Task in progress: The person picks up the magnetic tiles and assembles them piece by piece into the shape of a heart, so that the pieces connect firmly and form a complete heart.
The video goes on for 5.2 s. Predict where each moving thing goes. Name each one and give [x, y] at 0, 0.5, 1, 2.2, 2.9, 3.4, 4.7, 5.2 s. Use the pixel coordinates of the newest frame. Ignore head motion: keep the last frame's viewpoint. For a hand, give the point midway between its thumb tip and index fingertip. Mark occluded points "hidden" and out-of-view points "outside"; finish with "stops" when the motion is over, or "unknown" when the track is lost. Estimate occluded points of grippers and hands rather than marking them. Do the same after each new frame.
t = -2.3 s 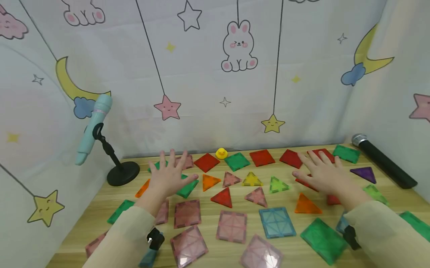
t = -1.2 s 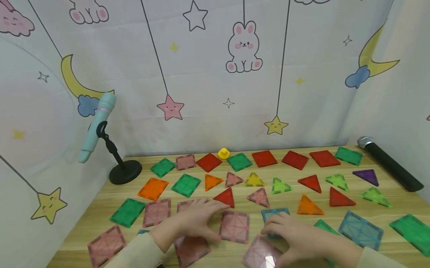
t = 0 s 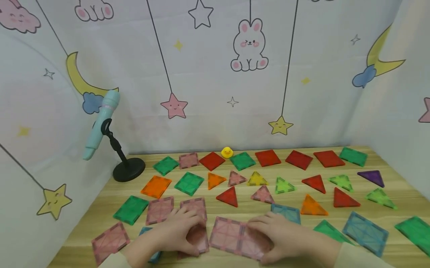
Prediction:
pink square magnetic tile: [226, 234] [226, 234] [231, 226] [245, 241] [246, 239] [243, 230] [242, 235] [242, 235]
pink square magnetic tile: [255, 243] [253, 242] [249, 252] [230, 261] [241, 262] [244, 258] stops
pink square magnetic tile: [195, 241] [192, 244] [199, 256] [208, 247] [212, 256] [212, 257] [213, 260] [212, 261]
pink square magnetic tile: [193, 208] [195, 212] [201, 227] [225, 223] [222, 230] [214, 231] [213, 237] [212, 237]
pink square magnetic tile: [160, 211] [160, 211] [160, 211] [160, 211] [160, 211] [160, 211] [187, 212] [190, 213]
left hand: [202, 238] [194, 230] [200, 241] [202, 238] [206, 238] [201, 238] [190, 215] [191, 216]
right hand: [246, 240] [242, 238] [239, 238] [237, 233] [239, 237] [241, 234] [243, 241] [243, 242]

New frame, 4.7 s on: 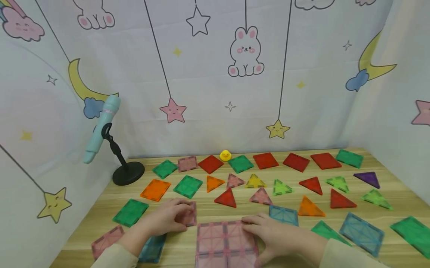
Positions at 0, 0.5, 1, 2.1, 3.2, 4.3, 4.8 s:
pink square magnetic tile: [186, 214] [189, 214] [191, 212] [205, 216] stops
pink square magnetic tile: [107, 242] [107, 242] [107, 242] [107, 242] [116, 242] [190, 203] [215, 204]
left hand: [188, 217] [190, 218] [193, 207] [195, 208] [122, 241] [193, 198] [212, 202]
right hand: [241, 242] [241, 243] [241, 243] [219, 216] [221, 207] [219, 196] [223, 195]

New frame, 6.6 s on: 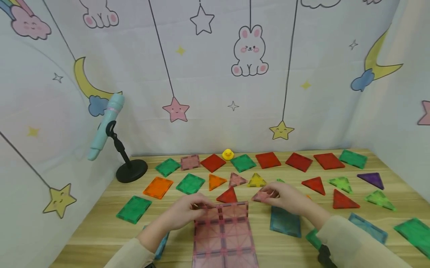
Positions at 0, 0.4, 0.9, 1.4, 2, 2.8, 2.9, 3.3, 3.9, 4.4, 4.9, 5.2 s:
pink square magnetic tile: [190, 162] [190, 162] [190, 162] [190, 162] [194, 167] [193, 165] [196, 164] [218, 189] [229, 196] [261, 194] [258, 221] [254, 222]
green square magnetic tile: [190, 184] [190, 184] [190, 184] [185, 193] stops
left hand: [207, 206] [208, 207] [187, 180] [185, 177] [190, 169] [190, 163] [192, 163] [213, 187] [221, 194] [221, 198] [222, 199] [220, 204]
right hand: [257, 195] [242, 198] [232, 208] [233, 210] [233, 211] [233, 209] [232, 207] [234, 194] [233, 195] [266, 191] [260, 226] [255, 230]

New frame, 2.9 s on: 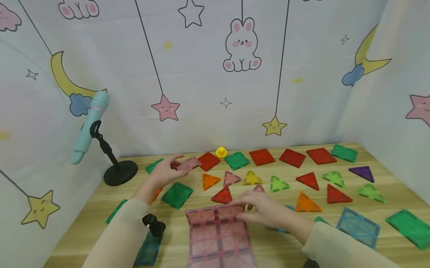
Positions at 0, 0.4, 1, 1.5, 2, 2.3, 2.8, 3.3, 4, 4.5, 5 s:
pink square magnetic tile: [189, 165] [213, 190] [225, 198] [257, 194] [255, 222] [251, 224] stops
green square magnetic tile: [177, 195] [177, 195] [177, 195] [177, 195] [177, 195] [177, 195] [177, 195] [181, 200] [174, 206] [183, 236] [186, 227]
left hand: [185, 163] [208, 188] [216, 195] [216, 198] [217, 200] [215, 206] [190, 189] [180, 202] [176, 194] [185, 218] [178, 212]
right hand: [228, 208] [230, 194] [228, 196] [262, 190] [257, 226] [252, 231] [248, 224] [250, 225] [250, 214] [242, 204] [238, 200]

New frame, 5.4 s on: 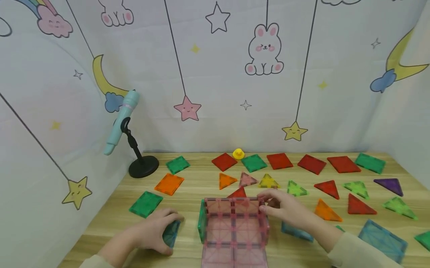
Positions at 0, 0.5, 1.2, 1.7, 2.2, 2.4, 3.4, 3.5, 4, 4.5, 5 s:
blue square magnetic tile: [171, 233] [188, 240] [197, 248] [198, 240] [201, 251] stops
green square magnetic tile: [146, 204] [146, 204] [146, 204] [146, 204] [146, 204] [146, 204] [166, 200] [174, 198] [232, 199] [250, 197] [255, 195]
left hand: [177, 233] [187, 226] [195, 235] [196, 225] [195, 238] [190, 223] [164, 193] [170, 190] [223, 187] [233, 185] [243, 183]
right hand: [253, 200] [254, 199] [253, 198] [245, 200] [245, 199] [245, 199] [247, 197] [246, 194] [234, 194] [243, 194] [244, 191]

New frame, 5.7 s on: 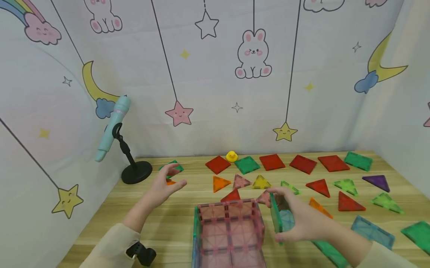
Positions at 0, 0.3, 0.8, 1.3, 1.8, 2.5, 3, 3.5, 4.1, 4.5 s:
green square magnetic tile: [276, 216] [274, 224] [271, 238] [267, 253] stops
orange square magnetic tile: [170, 183] [166, 187] [167, 187] [176, 179] [224, 197] [239, 219] [246, 248] [249, 257] hidden hidden
left hand: [180, 172] [168, 184] [166, 188] [175, 179] [219, 194] [227, 203] [229, 231] [229, 245] [205, 203] [203, 202]

